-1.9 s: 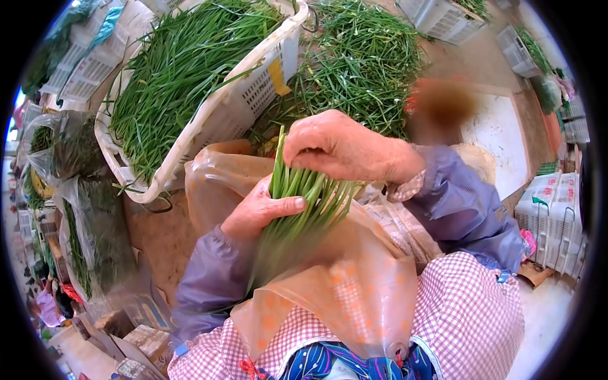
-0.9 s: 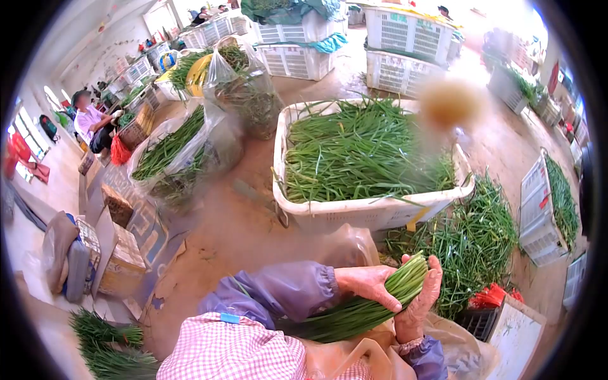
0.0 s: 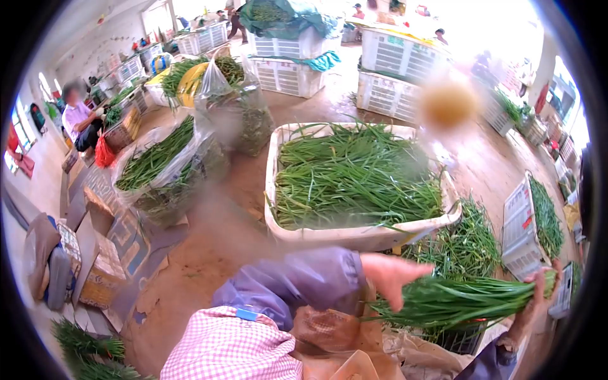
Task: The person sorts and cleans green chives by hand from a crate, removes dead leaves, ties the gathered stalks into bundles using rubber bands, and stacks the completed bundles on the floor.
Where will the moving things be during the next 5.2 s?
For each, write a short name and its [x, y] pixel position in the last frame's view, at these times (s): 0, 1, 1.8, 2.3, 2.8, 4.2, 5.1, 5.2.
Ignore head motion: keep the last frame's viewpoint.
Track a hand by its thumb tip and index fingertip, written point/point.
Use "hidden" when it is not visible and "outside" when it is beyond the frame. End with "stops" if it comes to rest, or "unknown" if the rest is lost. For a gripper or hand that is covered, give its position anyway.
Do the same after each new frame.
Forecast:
bunch of trimmed green chives: [461, 299] [457, 345] [472, 336] [456, 294] [467, 276] [480, 315] [451, 329] [463, 332]
left hand: [394, 308]/[430, 264] [455, 352]/[471, 323] [475, 334]/[490, 312] [456, 302]/[470, 286] [470, 295]/[476, 279] [479, 311]/[489, 290] [487, 258]/[483, 245] [484, 242]/[482, 234]
right hand: [541, 272]/[556, 259] [526, 334]/[524, 330] outside/[486, 379] [479, 305]/[478, 297] [491, 317]/[493, 313] [493, 334]/[514, 307] [428, 338]/[444, 316] [433, 350]/[442, 335]

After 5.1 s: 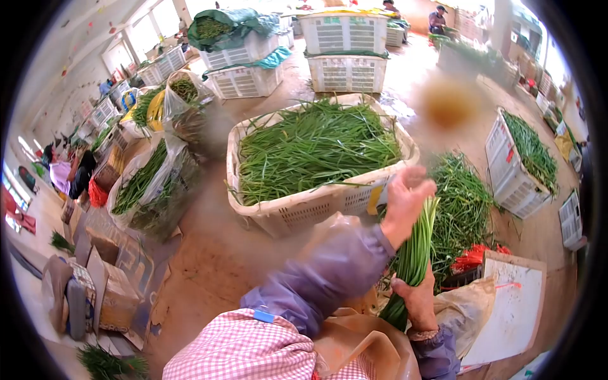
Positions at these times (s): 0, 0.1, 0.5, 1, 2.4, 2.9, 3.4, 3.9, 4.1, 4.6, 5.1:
bunch of trimmed green chives: [411, 264] [428, 266] [541, 340] [510, 287] [505, 297] stops
bunch of untrimmed green chives: hidden hidden hidden hidden hidden hidden [376, 154] [369, 149] [352, 153] [336, 142] [327, 147]
left hand: [432, 181]/[424, 170] [423, 166]/[419, 159] [385, 186]/[382, 179] [388, 193]/[387, 189] [367, 142]/[366, 131] [386, 163]/[382, 135] [377, 149]/[379, 120] [368, 135]/[362, 108] [372, 142]/[364, 112] [371, 144]/[357, 113] [367, 153]/[349, 125]
right hand: [395, 281]/[409, 255] [404, 294]/[412, 276] unknown

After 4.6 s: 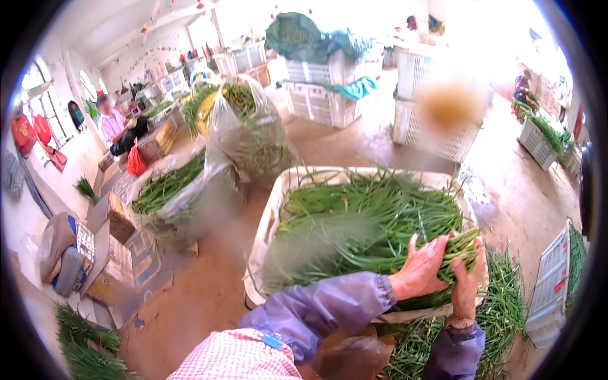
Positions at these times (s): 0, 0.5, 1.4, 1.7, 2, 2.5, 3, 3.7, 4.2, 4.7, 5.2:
bunch of untrimmed green chives: [404, 266] [389, 267] [398, 269] [400, 268] [415, 258] [491, 218] [556, 244] outside outside outside [350, 368]
left hand: [444, 282]/[448, 234] [433, 288]/[429, 243] [442, 310]/[446, 295] [464, 297]/[465, 276] [459, 303]/[453, 284] [423, 258]/[420, 257] [410, 241]/[436, 204] outside outside outside outside
right hand: [456, 259]/[472, 233] [429, 253]/[440, 239] [449, 234]/[450, 224] [446, 231]/[450, 221] [483, 207]/[486, 200] [561, 204]/[557, 196] unknown

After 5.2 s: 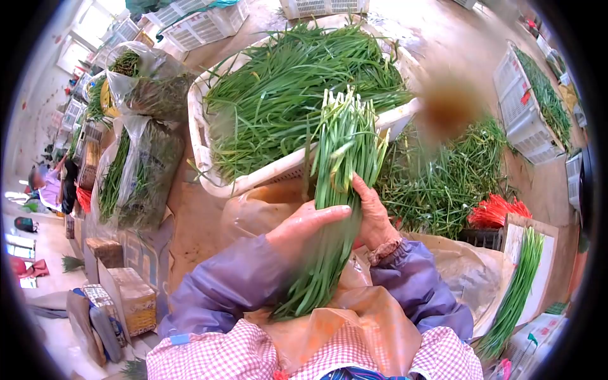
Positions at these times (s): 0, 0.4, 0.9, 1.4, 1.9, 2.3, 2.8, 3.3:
bunch of untrimmed green chives: [334, 199] [338, 210] [350, 263] [346, 250] [346, 224] [279, 246] [270, 256] [305, 238]
left hand: [348, 207]/[352, 210] [357, 249]/[351, 230] [375, 263]/[367, 268] [380, 242]/[373, 247] [319, 281]/[348, 231] [242, 302]/[254, 264] [245, 303]/[266, 261] [247, 296]/[267, 255]
right hand: [353, 173]/[337, 174] [343, 180]/[337, 174] [385, 223]/[369, 222] [372, 210]/[362, 214] [412, 175]/[438, 165] [421, 166]/[426, 160] [336, 192]/[330, 193] [352, 193]/[372, 154]

